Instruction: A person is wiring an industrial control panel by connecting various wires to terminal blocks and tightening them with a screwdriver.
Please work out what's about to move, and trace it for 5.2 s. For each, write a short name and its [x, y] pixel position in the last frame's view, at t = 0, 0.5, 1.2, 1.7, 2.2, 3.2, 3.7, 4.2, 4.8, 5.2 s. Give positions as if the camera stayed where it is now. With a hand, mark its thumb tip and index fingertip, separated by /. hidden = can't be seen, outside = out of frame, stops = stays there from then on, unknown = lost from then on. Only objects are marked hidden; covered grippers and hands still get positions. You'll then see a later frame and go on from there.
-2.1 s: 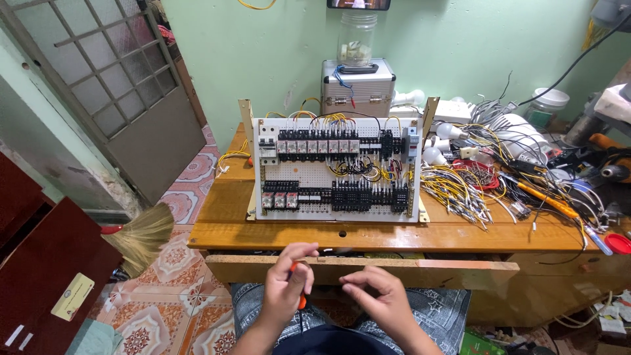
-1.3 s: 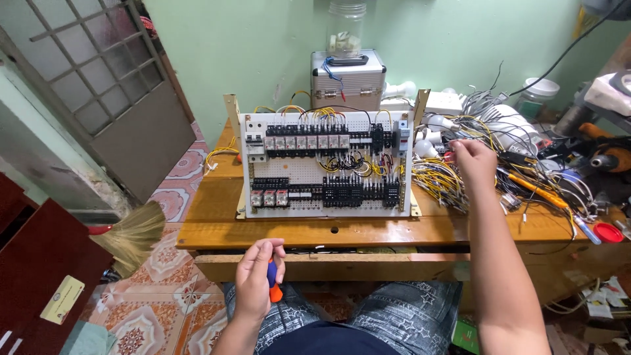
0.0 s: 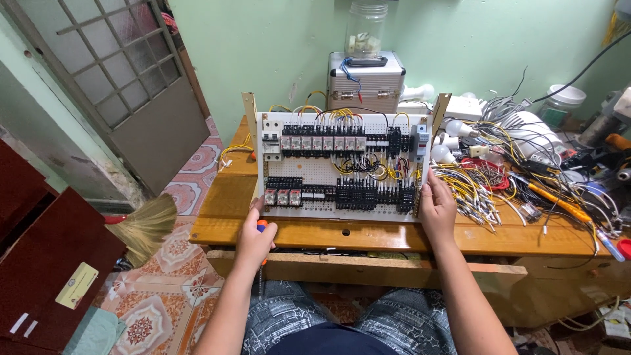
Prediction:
orange and blue screwdriver: [262, 242] [260, 236] [259, 239] [258, 247] [259, 246] [259, 246] [259, 246] [259, 245] [259, 245] [255, 230]
left hand: [270, 230]/[263, 201] [268, 231]/[262, 205] [267, 237]/[260, 211] [263, 238]/[260, 212] [265, 239]/[262, 212] [266, 238]/[263, 210] [266, 238]/[263, 210] [267, 238]/[264, 209] [265, 237]/[262, 209] [244, 192]/[247, 177]
right hand: [427, 187]/[431, 169] [425, 186]/[429, 168] [424, 187]/[428, 169] [424, 186]/[429, 167] [424, 186]/[429, 167] [424, 186]/[429, 168] [424, 187]/[429, 167] [424, 187]/[429, 167] [424, 187]/[429, 168] [395, 178]/[393, 167]

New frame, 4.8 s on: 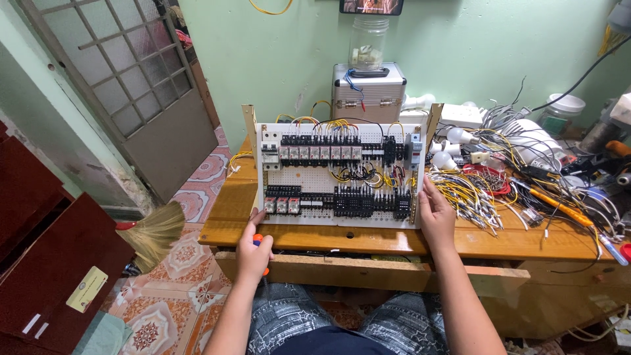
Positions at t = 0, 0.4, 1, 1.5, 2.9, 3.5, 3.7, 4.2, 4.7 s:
orange and blue screwdriver: [260, 250] [256, 235] [302, 164] [332, 162] hidden [333, 173] [333, 174] [333, 174] hidden
left hand: [266, 243]/[264, 216] [246, 200]/[249, 186] [310, 153]/[316, 155] [349, 179]/[347, 166] [343, 186]/[337, 151] [341, 180]/[328, 147] stops
right hand: [421, 194]/[425, 175] [391, 185]/[389, 175] [332, 173]/[338, 174] [338, 176]/[341, 180] [341, 182]/[342, 179] [338, 178]/[339, 177] [336, 179]/[339, 177] [336, 179]/[336, 172] [334, 180]/[339, 182]

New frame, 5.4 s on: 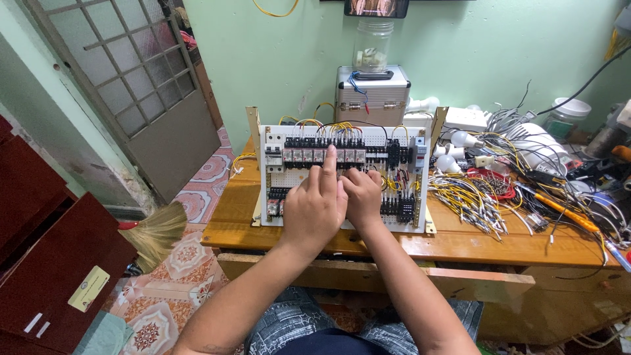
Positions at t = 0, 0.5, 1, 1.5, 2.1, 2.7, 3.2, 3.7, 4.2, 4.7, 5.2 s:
orange and blue screwdriver: hidden hidden [306, 201] [315, 183] hidden hidden hidden [332, 192] [297, 242] [287, 241] [286, 216]
left hand: [339, 185]/[334, 147] [336, 184]/[333, 150] [305, 212]/[294, 181] [316, 190]/[313, 173] [340, 179]/[344, 162] [349, 170]/[334, 147] [347, 181]/[337, 143] [335, 202]/[330, 179] [282, 252]/[284, 236] [270, 253]/[269, 239] [280, 233]/[278, 221]
right hand: [336, 183]/[342, 187] [337, 182]/[339, 183] [360, 179]/[359, 178] [337, 180]/[341, 177] [341, 181]/[345, 182] [343, 184]/[345, 182] [344, 183]/[346, 184] [346, 188]/[345, 183] [353, 200]/[352, 197] [366, 186]/[362, 186] [361, 190]/[357, 189]

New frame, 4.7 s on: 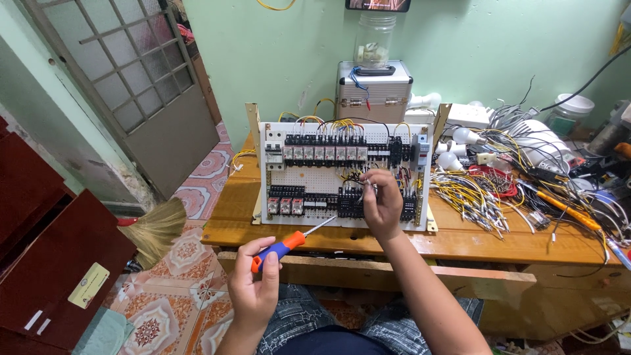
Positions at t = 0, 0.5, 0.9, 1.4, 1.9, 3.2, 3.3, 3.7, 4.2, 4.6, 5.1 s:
orange and blue screwdriver: [289, 244] [287, 217] [317, 204] [324, 197] [324, 194] [335, 212] [337, 216] [340, 218] [338, 221] [340, 220] [359, 227]
left hand: [272, 256]/[271, 241] [282, 235]/[280, 223] [314, 223]/[318, 218] [324, 213]/[327, 203] [328, 204]/[324, 201] [338, 229]/[350, 221] [340, 232]/[350, 223] [342, 235]/[354, 229] [339, 241]/[350, 237] [346, 240]/[353, 237] [364, 232]/[369, 222]
right hand: [369, 186]/[365, 187] [364, 191]/[360, 190] [336, 213]/[338, 211] [329, 217]/[331, 216] [362, 183]/[353, 170] [344, 187]/[344, 171] stops

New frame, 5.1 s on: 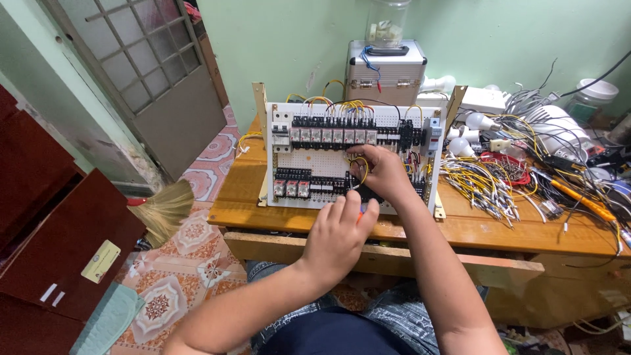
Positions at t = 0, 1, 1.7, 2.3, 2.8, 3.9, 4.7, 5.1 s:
orange and blue screwdriver: [361, 211] [351, 200] [351, 202] [348, 198] [345, 196] [322, 253] hidden hidden
short yellow wire: [364, 165] [364, 165] [363, 165] [366, 163] [403, 199] [368, 228] [368, 290] [371, 280]
left hand: [365, 216]/[371, 206] [367, 217]/[362, 189] [372, 218]/[362, 190] [361, 214]/[362, 179] [349, 217]/[362, 184] [338, 244]/[340, 229] [331, 278]/[348, 269] [328, 278]/[340, 280]
right hand: [349, 172]/[349, 152] [349, 172]/[350, 154] [350, 173]/[350, 152] [349, 167]/[354, 154] [383, 189]/[387, 183] [395, 243]/[397, 229] [407, 294]/[400, 298] [415, 279]/[402, 276]

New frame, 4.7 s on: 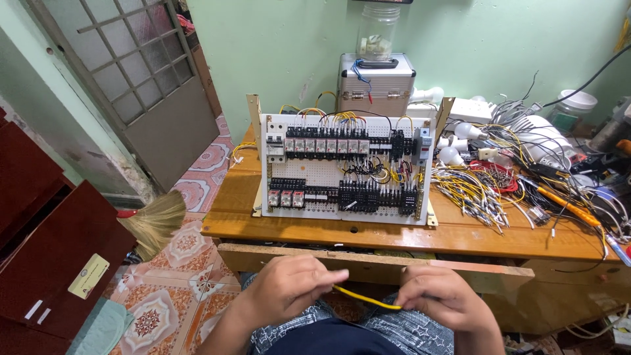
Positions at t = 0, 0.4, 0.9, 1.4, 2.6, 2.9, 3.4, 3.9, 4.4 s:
orange and blue screwdriver: hidden hidden [311, 303] [308, 296] [318, 288] [302, 273] [299, 265] [295, 257] [296, 281]
short yellow wire: [366, 299] [369, 289] [355, 281] [349, 311] [355, 263] [345, 255] [356, 264] [337, 257] [357, 267]
left hand: [330, 287]/[346, 278] [327, 287]/[339, 289] [327, 297]/[338, 302] [327, 299]/[336, 297] [339, 288]/[338, 297] [320, 266]/[322, 271] [336, 283]/[345, 290] [315, 254]/[315, 260] [317, 276]/[309, 289]
right hand: [405, 301]/[398, 306] [412, 286]/[399, 283] [388, 286]/[373, 274] [392, 317]/[366, 321] [374, 242]/[367, 235] [380, 256]/[367, 252] [385, 267]/[373, 261] [370, 275]/[357, 268] [415, 262]/[395, 258]

